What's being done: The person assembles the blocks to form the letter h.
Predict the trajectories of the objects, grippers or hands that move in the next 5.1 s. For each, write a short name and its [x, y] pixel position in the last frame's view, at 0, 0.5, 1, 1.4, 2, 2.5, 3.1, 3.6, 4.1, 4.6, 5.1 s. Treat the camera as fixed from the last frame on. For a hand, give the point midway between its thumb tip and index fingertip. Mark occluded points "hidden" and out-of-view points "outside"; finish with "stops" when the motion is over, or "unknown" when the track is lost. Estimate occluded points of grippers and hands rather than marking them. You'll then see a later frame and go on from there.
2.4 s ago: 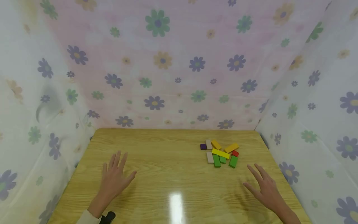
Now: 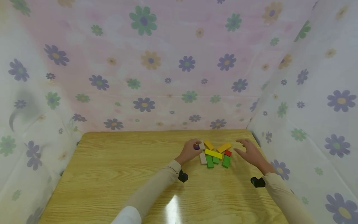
long yellow block: [214, 154] [215, 154] [217, 155] [216, 156] [211, 153] [199, 156] [183, 164] [166, 172] [153, 181] [146, 187] [141, 193]
left hand: [206, 147] [212, 152] [213, 154] [213, 156] [211, 155] [200, 161] [185, 171] [168, 180] [155, 190] [150, 196] [145, 204]
right hand: [239, 146] [237, 142] [234, 142] [234, 143] [234, 141] [227, 141] [225, 147] stops

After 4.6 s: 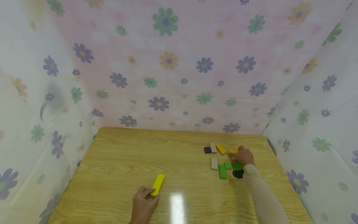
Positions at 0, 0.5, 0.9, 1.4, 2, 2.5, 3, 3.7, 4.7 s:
long yellow block: [157, 185] [152, 190] [151, 192] [151, 191] [149, 190] [154, 191] stops
orange rectangular block: [234, 151] [234, 151] [234, 152] [234, 152] [235, 153] [237, 154] [238, 152] [237, 148] [217, 146]
left hand: [160, 194] [156, 202] [156, 202] [158, 196] [154, 195] [158, 197] stops
right hand: [238, 153] [237, 153] [237, 153] [238, 153] [238, 154] [241, 156] [242, 153] [239, 147] [217, 146]

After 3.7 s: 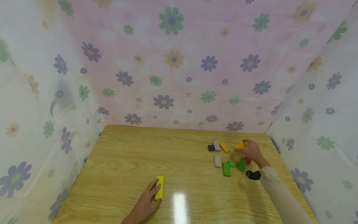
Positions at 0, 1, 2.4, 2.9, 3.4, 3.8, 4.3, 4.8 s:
orange rectangular block: [241, 146] [221, 144] [189, 149] [180, 151] [173, 156] [169, 160] [166, 162] [164, 165]
right hand: [242, 145] [221, 144] [190, 150] [181, 152] [174, 156] [170, 160] [167, 163] [165, 166]

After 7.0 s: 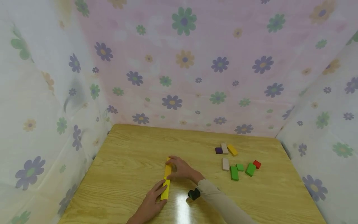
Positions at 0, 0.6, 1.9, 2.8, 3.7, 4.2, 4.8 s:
left hand: [170, 194] [171, 194] [172, 181] stops
right hand: [169, 172] [169, 173] [178, 164] [199, 157] [218, 158] [225, 162] [231, 166]

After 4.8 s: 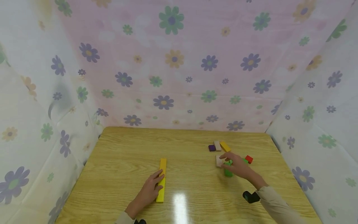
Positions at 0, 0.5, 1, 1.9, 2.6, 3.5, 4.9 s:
green rectangular block: [228, 170] [228, 170] [228, 168] [228, 171] [219, 168] [207, 164] [188, 155]
right hand: [224, 163] [228, 166] [228, 169] [230, 172] [221, 169] [209, 165] [189, 156]

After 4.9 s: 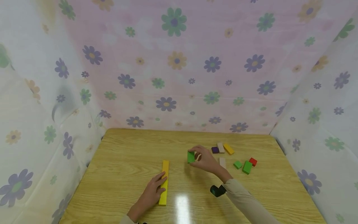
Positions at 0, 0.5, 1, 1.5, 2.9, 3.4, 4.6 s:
green rectangular block: [191, 157] [185, 155] [180, 153] [176, 152] [167, 155] stops
right hand: [192, 158] [186, 156] [181, 154] [176, 154] [168, 156] [168, 157] [187, 152]

